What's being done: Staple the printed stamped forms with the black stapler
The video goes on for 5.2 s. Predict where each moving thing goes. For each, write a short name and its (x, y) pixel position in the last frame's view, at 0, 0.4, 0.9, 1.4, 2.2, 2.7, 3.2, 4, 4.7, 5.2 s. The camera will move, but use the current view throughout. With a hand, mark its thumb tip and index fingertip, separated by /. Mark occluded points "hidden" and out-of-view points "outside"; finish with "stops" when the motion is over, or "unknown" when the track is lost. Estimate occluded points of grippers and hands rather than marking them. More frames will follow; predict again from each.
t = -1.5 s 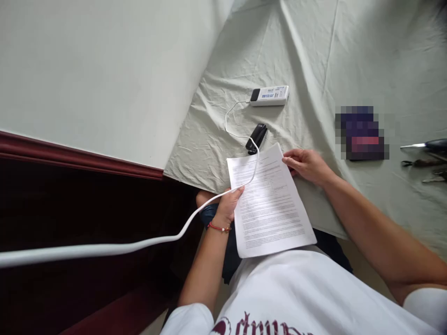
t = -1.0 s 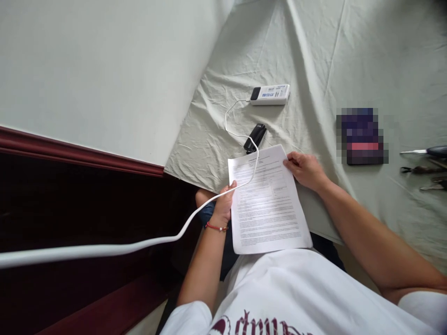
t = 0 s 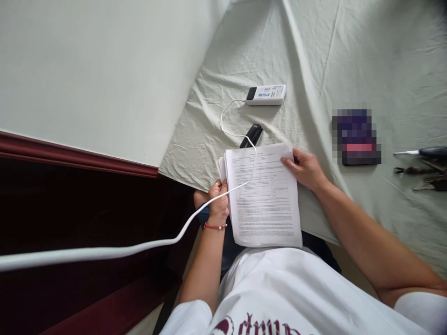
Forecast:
stack of printed paper forms: (263, 197) (262, 198) (265, 190) (267, 197) (271, 200) (272, 200) (268, 194) stops
left hand: (232, 177)/(226, 181) (229, 175)/(225, 177) (226, 175)/(225, 179) (227, 181)/(225, 180) (223, 184)/(227, 181) (232, 184)/(233, 180) (228, 177)/(218, 174) (232, 179)/(225, 181) (226, 177)/(224, 180) (222, 175)/(219, 178)
right hand: (282, 159)/(289, 164) (281, 160)/(286, 163) (289, 150)/(292, 157) (284, 162)/(288, 156) (287, 161)/(285, 162) (284, 162)/(286, 162) (286, 159)/(287, 162) stops

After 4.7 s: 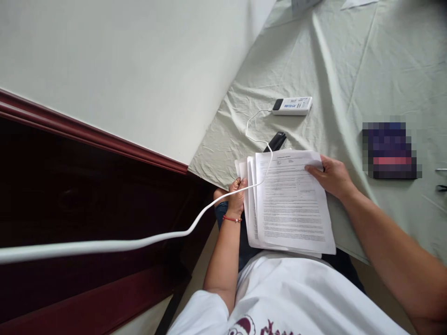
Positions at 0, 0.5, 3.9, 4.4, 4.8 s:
stack of printed paper forms: (289, 202) (287, 199) (288, 193) stops
left hand: (248, 178)/(245, 181) (244, 175)/(241, 179) (252, 180)/(247, 184) (253, 181)/(249, 179) (253, 181)/(237, 171)
right hand: (307, 166)/(308, 169) (308, 166)/(310, 169) (311, 161)/(312, 163) (314, 159)/(312, 162) unknown

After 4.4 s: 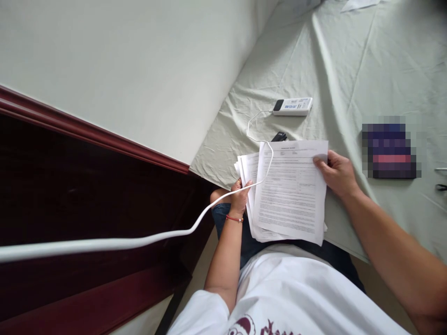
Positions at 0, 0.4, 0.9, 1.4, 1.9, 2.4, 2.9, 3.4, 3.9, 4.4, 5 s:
stack of printed paper forms: (288, 192) (287, 193) (289, 201) (297, 210) (295, 210) (296, 212) (296, 215) (293, 206) (289, 206) (290, 199) (288, 193)
left hand: (253, 180)/(250, 178) (254, 180)/(238, 171) (261, 187)/(258, 178) (268, 197)/(270, 185) (260, 178)/(259, 167) (256, 171)/(259, 174) (258, 172)/(259, 176) (245, 166)/(253, 169) (257, 180)/(255, 162) (262, 183)/(261, 176) (258, 180)/(267, 178)

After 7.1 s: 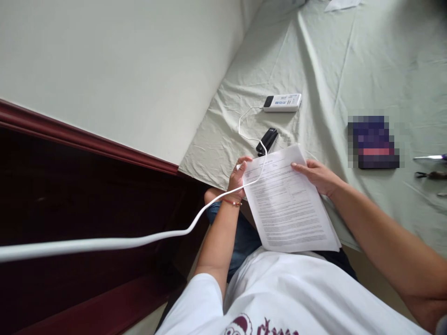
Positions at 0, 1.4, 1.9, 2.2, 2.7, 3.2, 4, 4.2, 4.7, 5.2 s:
left hand: (247, 161)/(249, 162) (253, 167)/(251, 168) (248, 165)/(249, 165) (248, 172)/(247, 160) (250, 161)/(248, 162) (257, 165)/(252, 165) (260, 157)/(257, 159) (259, 157)/(255, 160) (260, 152)/(257, 150) (262, 151)/(257, 150)
right hand: (289, 164)/(289, 172) (293, 157)/(292, 167) (292, 160)/(289, 165) (290, 163)/(288, 167) (292, 158)/(292, 169) (298, 154)/(294, 161) (306, 156)/(308, 141) (306, 159)/(297, 154) (308, 159)/(299, 158) (308, 158)/(299, 157)

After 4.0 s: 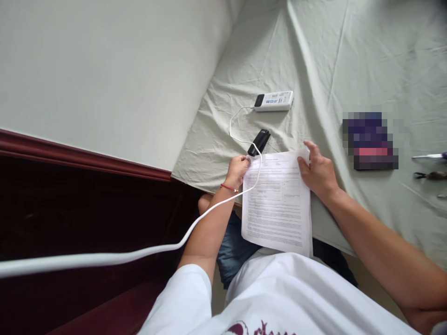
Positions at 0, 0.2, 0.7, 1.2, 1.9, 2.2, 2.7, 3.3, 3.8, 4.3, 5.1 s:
stack of printed paper forms: (277, 202) (275, 202) (275, 202) (276, 202) (275, 202) (275, 201) (276, 199) (276, 208) (267, 202) (265, 201) (257, 202)
left hand: (253, 160)/(250, 163) (252, 161)/(248, 163) (253, 156)/(250, 153) (255, 154)/(250, 154) (243, 129)/(245, 131) (261, 123)/(262, 129) (254, 121)/(259, 130) (217, 203)/(225, 217) (246, 211)/(246, 209) (239, 214)/(244, 210) (238, 219)/(243, 214)
right hand: (300, 159)/(301, 142) (300, 161)/(291, 156) (302, 161)/(293, 160) (303, 161)/(294, 159) (303, 160)/(295, 158) (303, 161)/(294, 158) (302, 161)/(294, 160) (294, 165)/(284, 165) (287, 166)/(287, 152) (282, 176)/(297, 181) (278, 182)/(282, 177)

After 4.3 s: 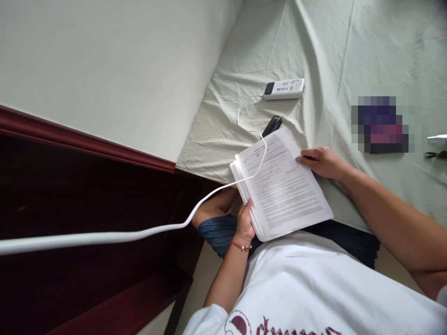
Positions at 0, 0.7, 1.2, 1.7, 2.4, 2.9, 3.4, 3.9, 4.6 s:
stack of printed paper forms: (279, 186) (271, 187) (252, 183) (243, 183) (272, 184) (280, 193) (289, 200) (299, 196) (303, 194)
left hand: (253, 199)/(256, 197) (254, 203)/(256, 200) (215, 208)/(217, 204) (211, 203)/(211, 197) (251, 189)/(251, 188) (262, 201)/(259, 196) (256, 196)/(263, 192) (280, 203)/(278, 196) (276, 185)/(272, 176)
right hand: (296, 161)/(311, 165) (292, 167)/(294, 163) (298, 160)/(309, 163) (297, 161)/(309, 163) (297, 160)/(308, 164) (297, 156)/(307, 163) (297, 166)/(308, 171) (295, 172)/(293, 169) (308, 171)/(294, 166)

